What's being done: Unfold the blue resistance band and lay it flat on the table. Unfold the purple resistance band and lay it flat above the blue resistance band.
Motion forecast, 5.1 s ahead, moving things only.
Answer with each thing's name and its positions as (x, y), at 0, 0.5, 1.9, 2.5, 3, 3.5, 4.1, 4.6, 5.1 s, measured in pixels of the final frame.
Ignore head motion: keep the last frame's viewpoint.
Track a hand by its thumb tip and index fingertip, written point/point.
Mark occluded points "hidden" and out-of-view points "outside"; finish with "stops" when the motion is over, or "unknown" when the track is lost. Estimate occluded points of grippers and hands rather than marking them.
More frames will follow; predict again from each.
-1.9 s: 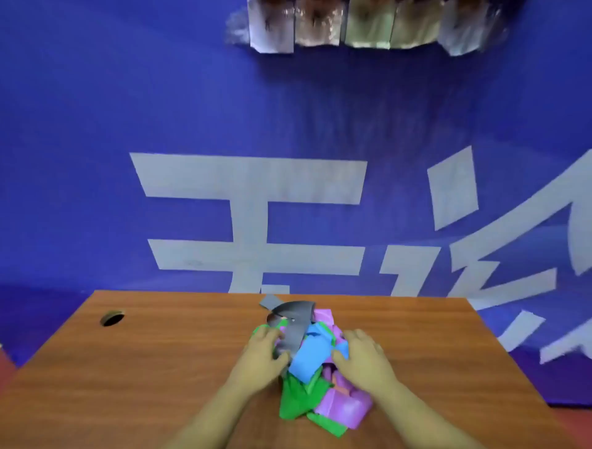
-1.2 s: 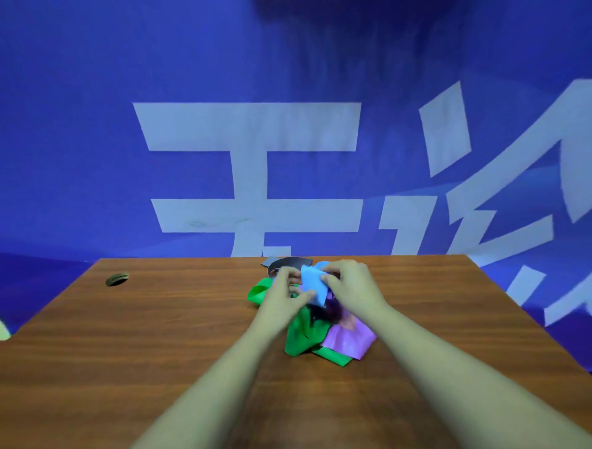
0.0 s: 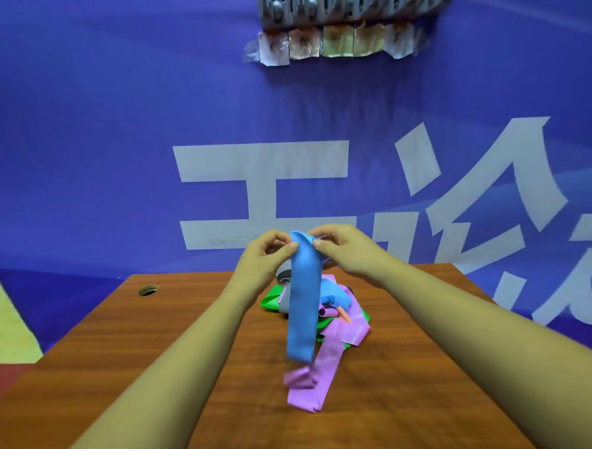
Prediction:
blue resistance band: (303, 296) (298, 294) (303, 426) stops
purple resistance band: (314, 380) (314, 380) (314, 380) (309, 373) (308, 363) (319, 309) (316, 305) (303, 318) (312, 341)
left hand: (295, 244)/(294, 247) (307, 256)/(301, 248) (223, 427)/(220, 409) (294, 354)/(287, 347) (295, 341)/(294, 340) (304, 284)/(302, 271) (315, 314)/(316, 309) (297, 326)/(301, 326) (266, 388)/(267, 381)
right hand: (316, 241)/(307, 246) (313, 231)/(308, 235) (391, 421)/(385, 412) (318, 355)/(321, 357) (319, 339)/(317, 342) (315, 268)/(318, 275) (329, 241)/(341, 246) (322, 266)/(326, 256) (358, 288)/(361, 291)

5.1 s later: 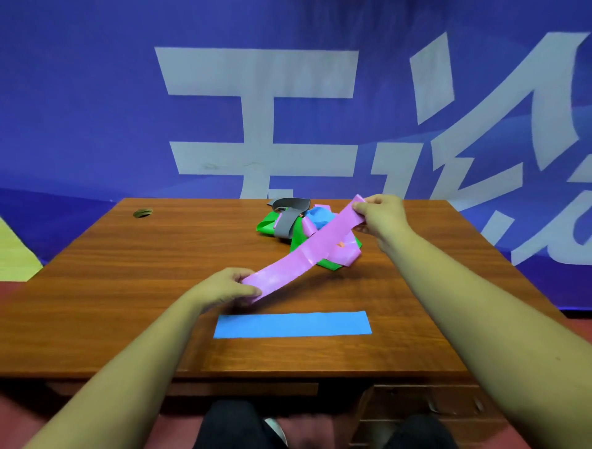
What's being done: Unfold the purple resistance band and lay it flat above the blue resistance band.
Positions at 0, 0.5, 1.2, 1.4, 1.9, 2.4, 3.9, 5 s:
purple resistance band: (307, 255) (296, 292) (293, 297) stops
purple resistance band: (344, 252) (344, 252) (344, 252) (344, 252) (337, 245) (329, 201) (302, 234) (325, 237)
left hand: (262, 294)/(262, 290) (230, 295)/(232, 279) (267, 271)/(269, 266) (303, 261)/(308, 256) (322, 252)/(325, 239) (316, 176)/(325, 175) (312, 171)/(318, 173) (307, 185)/(312, 200)
right hand: (355, 208)/(358, 210) (351, 276)/(356, 280) (348, 267)/(350, 261) (346, 266)/(349, 251) (340, 252)/(345, 247) (339, 173)/(345, 171) (330, 174)/(330, 176) (323, 183)/(325, 184)

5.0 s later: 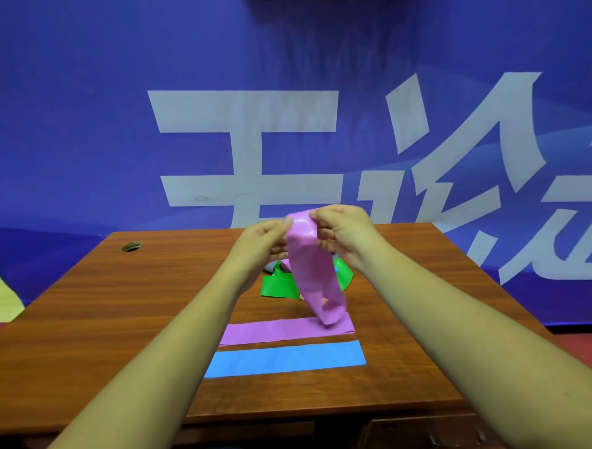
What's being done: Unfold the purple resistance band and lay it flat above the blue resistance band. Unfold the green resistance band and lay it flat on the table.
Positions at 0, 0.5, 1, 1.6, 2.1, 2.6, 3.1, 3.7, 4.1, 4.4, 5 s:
purple resistance band: (314, 268) (295, 269) (306, 266) (301, 265) (292, 302) (282, 330) (282, 329) (286, 328) stops
green resistance band: (278, 286) (278, 286) (278, 286) (278, 286) (278, 286) (278, 286) (278, 286) (277, 278) (273, 256) (273, 240) (317, 244)
left hand: (294, 219)/(299, 232) (299, 220)/(299, 215) (297, 226)/(295, 221) (294, 294)/(297, 287) (237, 314)/(243, 309) (219, 329)/(219, 323) (222, 317)/(223, 310) (267, 290)/(260, 288) (260, 264)/(259, 265) (264, 243)/(260, 241) (317, 226)/(316, 221)
right hand: (309, 216)/(311, 217) (315, 211)/(328, 220) (311, 215)/(306, 214) (323, 212)/(322, 214) (350, 271)/(352, 272) (341, 315)/(347, 319) (340, 309)/(345, 301) (301, 285)/(304, 281) (299, 261)/(298, 261) (304, 223)/(300, 221) (329, 176)/(321, 172)

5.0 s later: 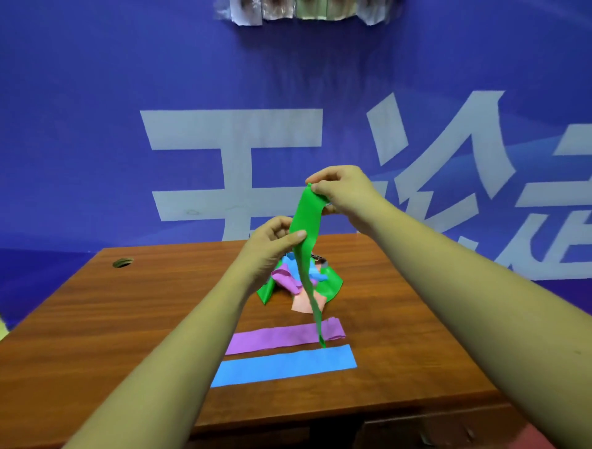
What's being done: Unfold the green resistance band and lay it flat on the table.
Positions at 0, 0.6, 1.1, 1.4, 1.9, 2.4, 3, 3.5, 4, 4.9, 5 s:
green resistance band: (304, 250) (373, 276) (422, 310) (426, 324) (420, 322) (415, 322) stops
green resistance band: (329, 283) (329, 283) (329, 283) (329, 283) (329, 283) (329, 283) (329, 280) (342, 233) (361, 251) (322, 262) (322, 267)
left hand: (305, 235)/(304, 231) (358, 301)/(355, 294) (360, 323)/(365, 325) (361, 321)/(359, 313) (352, 325)/(354, 318) (318, 292)/(315, 283) (310, 297)/(310, 282) (332, 232)/(331, 228) (347, 287)/(355, 279) (345, 202)/(347, 206) (342, 203)/(342, 210)
right hand: (315, 189)/(307, 185) (393, 223)/(394, 222) (471, 280)/(473, 281) (470, 310)/(474, 309) (469, 313)/(474, 301) (362, 284)/(362, 280) (341, 274)/(341, 272) (346, 209)/(347, 206) (378, 200)/(380, 200) (342, 234)/(340, 223) (337, 238)/(335, 234)

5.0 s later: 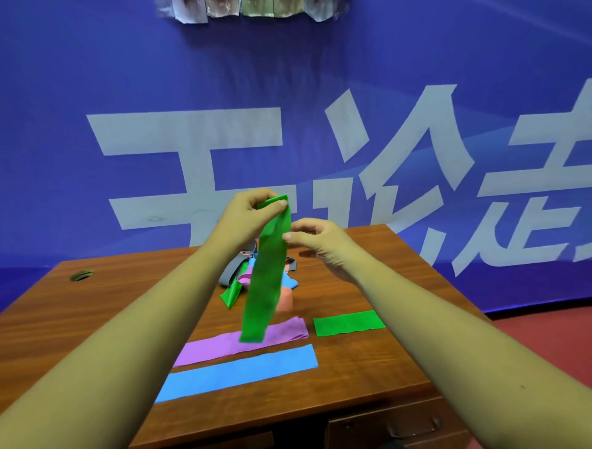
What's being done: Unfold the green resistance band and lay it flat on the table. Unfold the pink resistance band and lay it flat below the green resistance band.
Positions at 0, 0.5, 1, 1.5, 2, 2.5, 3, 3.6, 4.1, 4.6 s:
green resistance band: (267, 268) (280, 269) (257, 324) (292, 285) (309, 291) (364, 308) (375, 315) (380, 318) (372, 320) (372, 320)
left hand: (285, 202)/(286, 209) (245, 219)/(249, 229) (233, 269)/(238, 275) (284, 233)/(286, 239) (256, 258)/(262, 265) (299, 298)/(296, 304) (322, 314)/(315, 308) (329, 315)/(325, 312) (296, 305)/(294, 303) (274, 304)/(272, 297)
right hand: (284, 238)/(283, 233) (304, 299)/(303, 298) (342, 307)/(340, 309) (292, 309)/(283, 305) (350, 319)/(346, 319) (419, 310)/(416, 305) (427, 306)/(422, 294) (442, 299)/(440, 288) (394, 290)/(391, 291) (289, 300)/(291, 297)

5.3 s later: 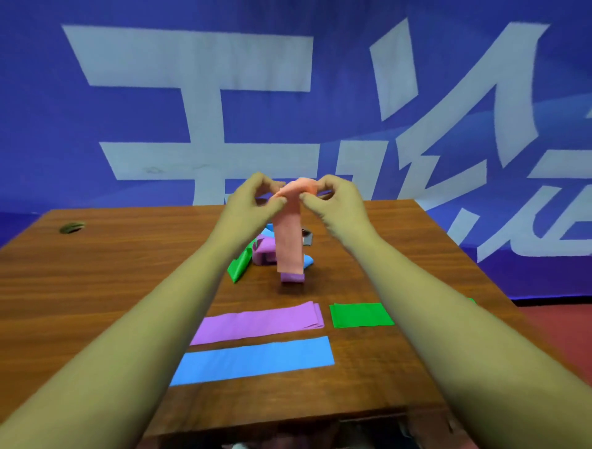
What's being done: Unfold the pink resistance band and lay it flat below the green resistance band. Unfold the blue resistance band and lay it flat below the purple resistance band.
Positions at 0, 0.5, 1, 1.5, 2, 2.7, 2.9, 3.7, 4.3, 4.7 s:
pink resistance band: (289, 225) (293, 275) (328, 286) (335, 294) (316, 304) (406, 347) (422, 354) (395, 348) stops
blue resistance band: (307, 262) (307, 262) (307, 262) (307, 262) (307, 262) (307, 262) (307, 262) (307, 262) (307, 262) (301, 242)
left hand: (287, 199)/(280, 196) (307, 271)/(301, 241) (284, 260)/(283, 262) (282, 263)/(295, 262) (241, 272)/(250, 275) (331, 348)/(336, 343) (357, 344)/(359, 331) (327, 315)/(328, 309) (289, 277)/(287, 260) (289, 279)/(284, 265)
right hand: (303, 197)/(310, 200) (324, 222)/(331, 227) (329, 257)/(342, 261) (321, 301)/(322, 285) (373, 334)/(382, 332) (492, 328)/(489, 338) (509, 335)/(511, 338) (439, 307)/(441, 293) (315, 258)/(321, 258) (308, 243)/(311, 246)

